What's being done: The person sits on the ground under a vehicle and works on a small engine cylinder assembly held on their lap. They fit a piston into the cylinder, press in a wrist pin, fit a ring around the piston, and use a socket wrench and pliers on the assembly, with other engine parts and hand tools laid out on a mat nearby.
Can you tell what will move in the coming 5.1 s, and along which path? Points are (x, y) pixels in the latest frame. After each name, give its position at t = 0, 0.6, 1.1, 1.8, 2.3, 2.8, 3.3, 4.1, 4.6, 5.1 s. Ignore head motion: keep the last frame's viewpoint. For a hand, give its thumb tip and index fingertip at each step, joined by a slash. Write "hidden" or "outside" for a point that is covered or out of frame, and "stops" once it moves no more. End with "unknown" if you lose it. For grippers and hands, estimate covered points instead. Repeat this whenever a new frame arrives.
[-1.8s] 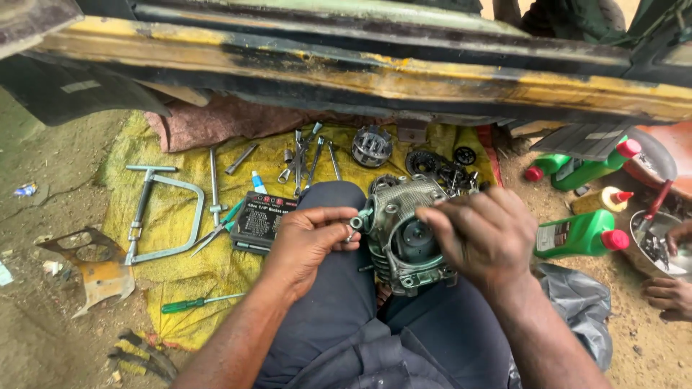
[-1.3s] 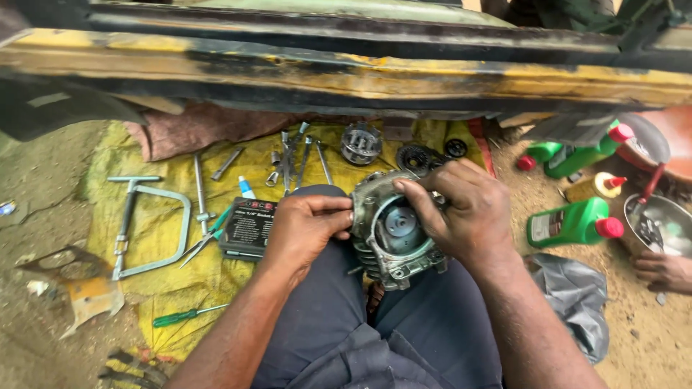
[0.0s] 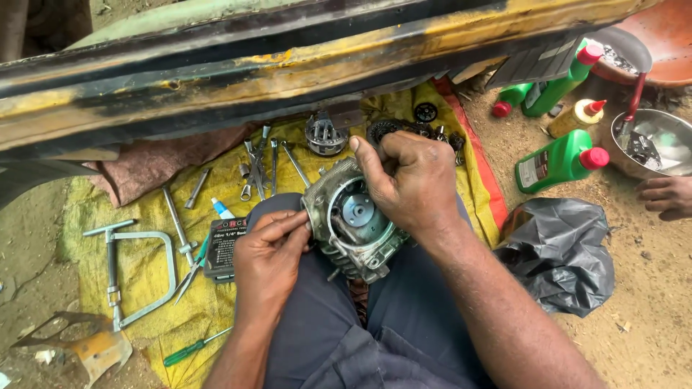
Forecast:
finned metal cylinder head: (355, 221) (362, 218) (355, 294) (344, 342) (345, 341) (348, 344) stops
left hand: (306, 224)/(307, 210) (311, 220)/(309, 207) (297, 272)/(303, 261) (289, 329)/(291, 314) (292, 341)/(301, 322) (293, 338)/(300, 320) (293, 331)/(298, 314) (289, 338)/(293, 322) (290, 340)/(301, 321) (289, 340)/(301, 325)
right hand: (356, 141)/(389, 172) (357, 168)/(402, 189) (369, 206)/(398, 240) (353, 294)/(368, 296) (354, 319)/(364, 292) (358, 324)/(368, 295) (355, 319)/(368, 294) (353, 311)/(373, 298) (381, 327)/(362, 271) (407, 290)/(398, 248)

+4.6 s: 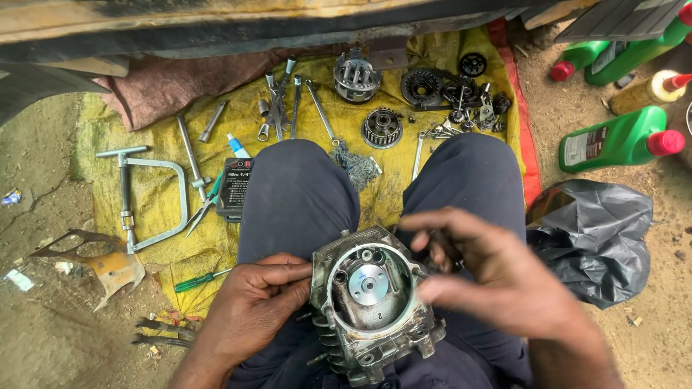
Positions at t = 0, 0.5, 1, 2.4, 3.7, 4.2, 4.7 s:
finned metal cylinder head: (372, 304) (373, 303) (368, 301) (345, 308) (347, 306) (364, 302) (369, 307)
short steel pin: hidden (439, 245) hidden (324, 285) hidden (382, 282) (407, 249)
right hand: (420, 294)/(403, 229) (449, 257)/(446, 209) (448, 231)/(441, 219) (353, 308)/(333, 289) (331, 306)/(327, 295) (408, 307)/(405, 299) (440, 245)/(448, 248)

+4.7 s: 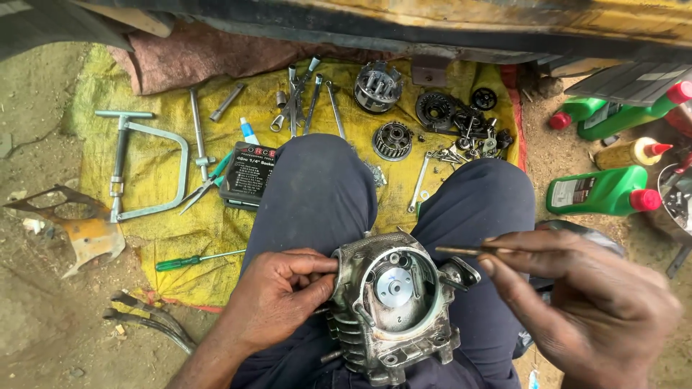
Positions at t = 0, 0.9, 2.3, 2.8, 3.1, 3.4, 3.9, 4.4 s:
finned metal cylinder head: (391, 305) (391, 295) (393, 289) (388, 284) (373, 277) (358, 284) (307, 287) (300, 286)
short steel pin: (463, 251) (522, 212) hidden hidden hidden hidden hidden hidden
left hand: (332, 285)/(339, 275) (328, 279)/(335, 259) (316, 279)/(325, 258) (318, 274)/(328, 254) (310, 270)/(316, 255) (295, 270)/(302, 253) (244, 276)/(253, 264) (240, 271)/(248, 262)
right hand: (498, 251)/(506, 254) (555, 217)/(567, 193) (477, 242)/(466, 237) (467, 239)/(457, 233) (475, 236)/(468, 225) (491, 245)/(501, 251) (442, 274)/(439, 251) (440, 253)/(435, 243)

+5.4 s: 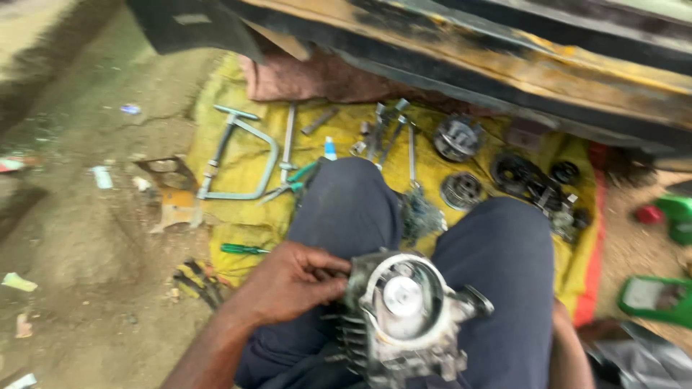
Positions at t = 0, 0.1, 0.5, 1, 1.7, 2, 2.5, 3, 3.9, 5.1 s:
finned metal cylinder head: (402, 317) (404, 315) (395, 313) (393, 309) (392, 318) (390, 321) (394, 322) (391, 328) (387, 320) (395, 330)
small metal rocker arm: hidden hidden hidden hidden hidden hidden hidden (339, 295) (304, 257) hidden
short steel pin: hidden hidden hidden (501, 226) (468, 283) (452, 310) (467, 320) hidden hidden (449, 322)
small hollow steel shaft: hidden hidden hidden (555, 251) (494, 290) (487, 312) (492, 320) (485, 331) (502, 314) hidden
left hand: (341, 287)/(350, 271) (345, 284)/(355, 269) (339, 288)/(351, 273) (336, 291)/(345, 276) (337, 291)/(350, 282) (339, 296)/(353, 286) (337, 294)/(339, 285) (336, 293)/(338, 287) (279, 271)/(282, 257) (424, 237)/(429, 232)
right hand: (543, 256)/(534, 251) (544, 261)/(531, 257) (579, 208)/(564, 187) (523, 228)/(507, 210) (455, 274)/(442, 261) (427, 321)/(426, 304) (438, 330)/(439, 318) (427, 349)/(438, 348) (471, 352)/(434, 311) (434, 279)/(432, 274)

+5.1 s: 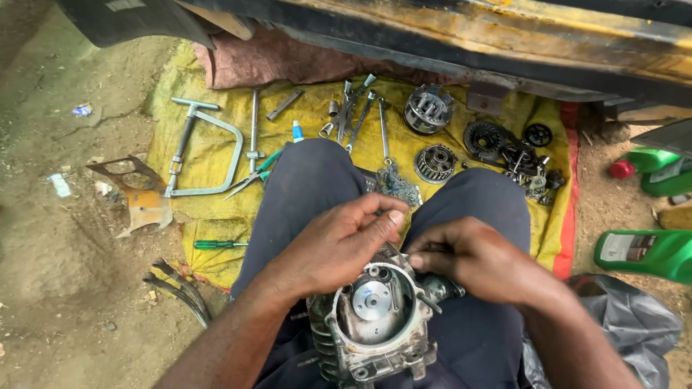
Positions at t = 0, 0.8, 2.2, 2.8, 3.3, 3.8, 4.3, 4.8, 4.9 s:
finned metal cylinder head: (372, 316) (366, 306) (354, 310) (346, 313) (340, 316) (341, 314) (344, 313) (338, 310) (325, 314)
short steel pin: (428, 303) hidden (433, 258) (364, 274) hidden hidden hidden hidden hidden
left hand: (393, 219)/(401, 212) (382, 207)/(391, 203) (383, 212)/(385, 255) (385, 215)/(386, 255) (383, 224)/(384, 257) (385, 228)/(387, 254) (387, 235)/(381, 251) (387, 241)/(365, 247) (388, 244)/(378, 243)
right hand: (410, 260)/(410, 254) (394, 250)/(384, 249) (425, 279)/(425, 252) (368, 288)/(373, 283) (365, 286)/(366, 278) (368, 289)/(369, 280) (382, 287)/(370, 265) (374, 289)/(349, 272) (366, 289)/(350, 271)

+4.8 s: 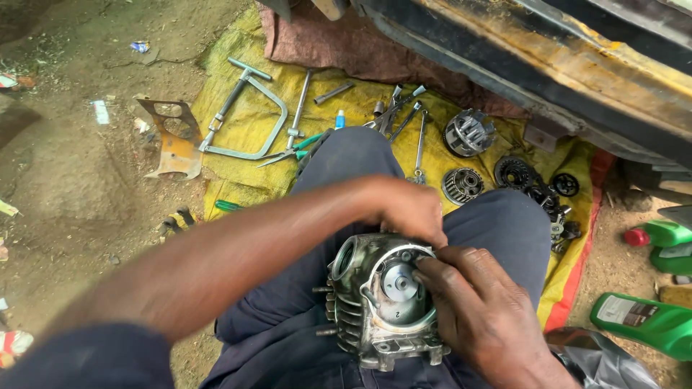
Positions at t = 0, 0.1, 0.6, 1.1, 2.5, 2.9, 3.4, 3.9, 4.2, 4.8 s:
finned metal cylinder head: (387, 299) (390, 296) (392, 296) (392, 299) (389, 304) (414, 318) (330, 295) (308, 284) (295, 278) (382, 321)
steel wool scrubber: (428, 204) (428, 204) (428, 204) (428, 204) (428, 204) (428, 204) (428, 204) (428, 204) (445, 230) (485, 292)
left hand: (441, 248)/(416, 249) (444, 251)/(431, 248) (422, 250)/(424, 253) (420, 249)/(428, 254) (450, 254)/(451, 249) (423, 245)/(429, 262) (292, 251)/(309, 257) (265, 208)/(280, 214) (263, 226)/(279, 229) (369, 260)/(384, 269)
right hand: (440, 286)/(424, 263) (434, 284)/(428, 262) (432, 278)/(435, 259) (436, 282)/(430, 256) (409, 322)/(429, 279) (563, 298)/(580, 280) (540, 290)/(539, 286) (500, 240)/(510, 225) (438, 222)/(437, 208) (487, 308)/(478, 289)

